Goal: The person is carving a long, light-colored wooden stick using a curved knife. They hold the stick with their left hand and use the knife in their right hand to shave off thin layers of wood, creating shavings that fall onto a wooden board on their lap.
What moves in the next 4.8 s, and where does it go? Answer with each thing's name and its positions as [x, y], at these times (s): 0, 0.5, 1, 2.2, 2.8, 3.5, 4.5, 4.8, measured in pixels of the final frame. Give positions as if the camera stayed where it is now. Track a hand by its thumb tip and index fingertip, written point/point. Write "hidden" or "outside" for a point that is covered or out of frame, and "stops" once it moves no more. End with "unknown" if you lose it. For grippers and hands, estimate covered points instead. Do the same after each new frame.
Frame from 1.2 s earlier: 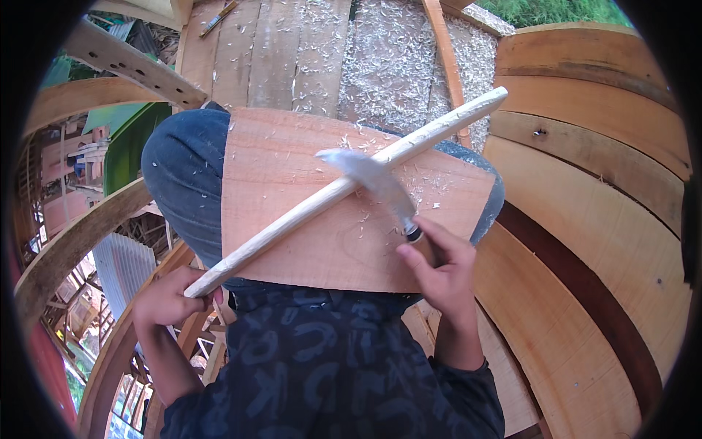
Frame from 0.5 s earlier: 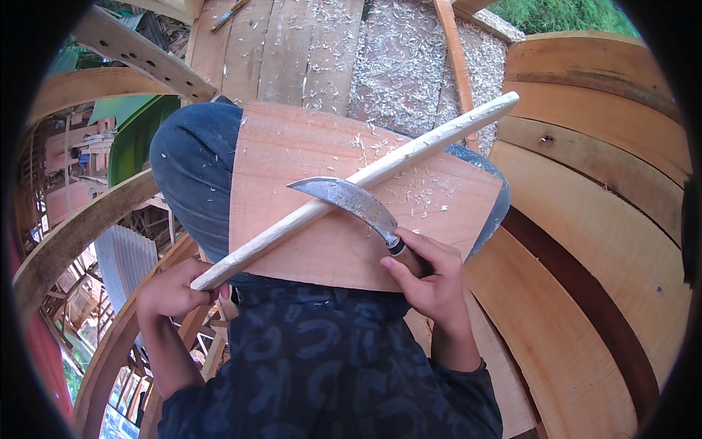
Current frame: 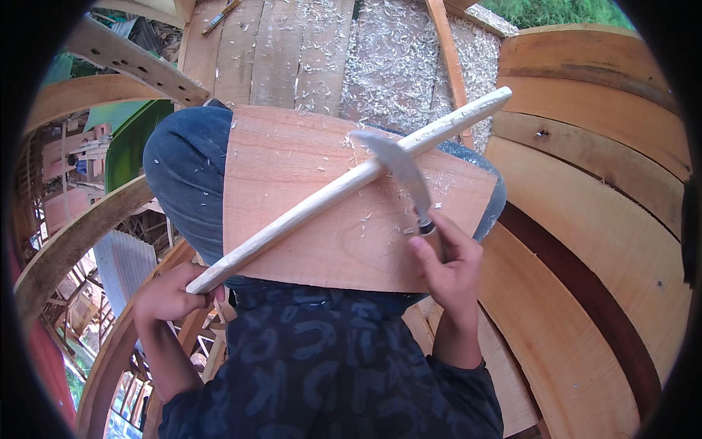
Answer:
curved knife with wooden handle: [411, 179] [437, 163] [437, 160] [400, 167] [442, 149] [436, 154] [429, 159] [436, 153]
left hand: [202, 303]/[218, 300] [200, 304]/[214, 301] [199, 305]/[213, 300] [204, 306]/[216, 302] [211, 310]/[218, 304] [210, 308]/[218, 303] [198, 314]/[204, 306] [205, 309]/[211, 303]
right hand: [413, 236]/[423, 205] [426, 223]/[438, 197] [421, 229]/[434, 200] [410, 223]/[424, 195] [440, 204]/[453, 186] [437, 207]/[453, 186] [456, 197]/[466, 183] [442, 202]/[454, 187]

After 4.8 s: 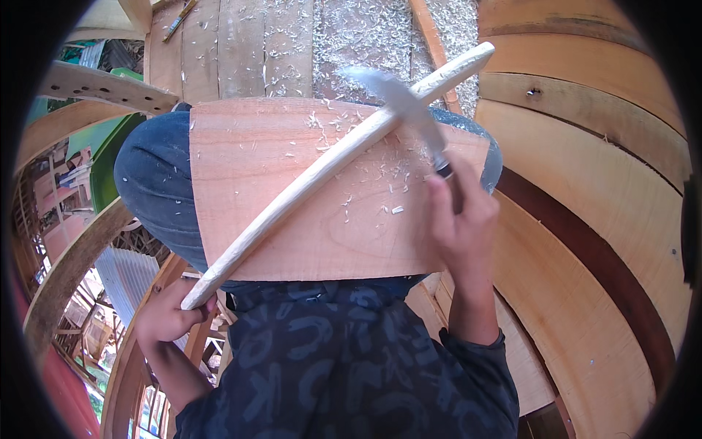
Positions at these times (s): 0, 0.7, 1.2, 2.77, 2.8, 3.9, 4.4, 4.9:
long pale wooden stick: [332, 161] [330, 169] [332, 171] [359, 190] [357, 189] [366, 190] [369, 190] [376, 188]
curved knife with wooden handle: [421, 121] [443, 126] [369, 206] [382, 200] [374, 203] [397, 178] [407, 186] [521, 128]
left hand: [203, 316]/[207, 310] [209, 314]/[210, 307] [253, 332]/[252, 330] [272, 342]/[280, 338] [272, 342]/[280, 338] [275, 341]/[284, 335] [272, 344]/[280, 338] [272, 350]/[279, 344]
right hand: [434, 174]/[445, 156] [447, 181]/[457, 168] [378, 246]/[404, 240] [410, 227]/[438, 237] [395, 234]/[426, 240] [411, 209]/[443, 219] [418, 222]/[443, 232] [512, 154]/[515, 179]

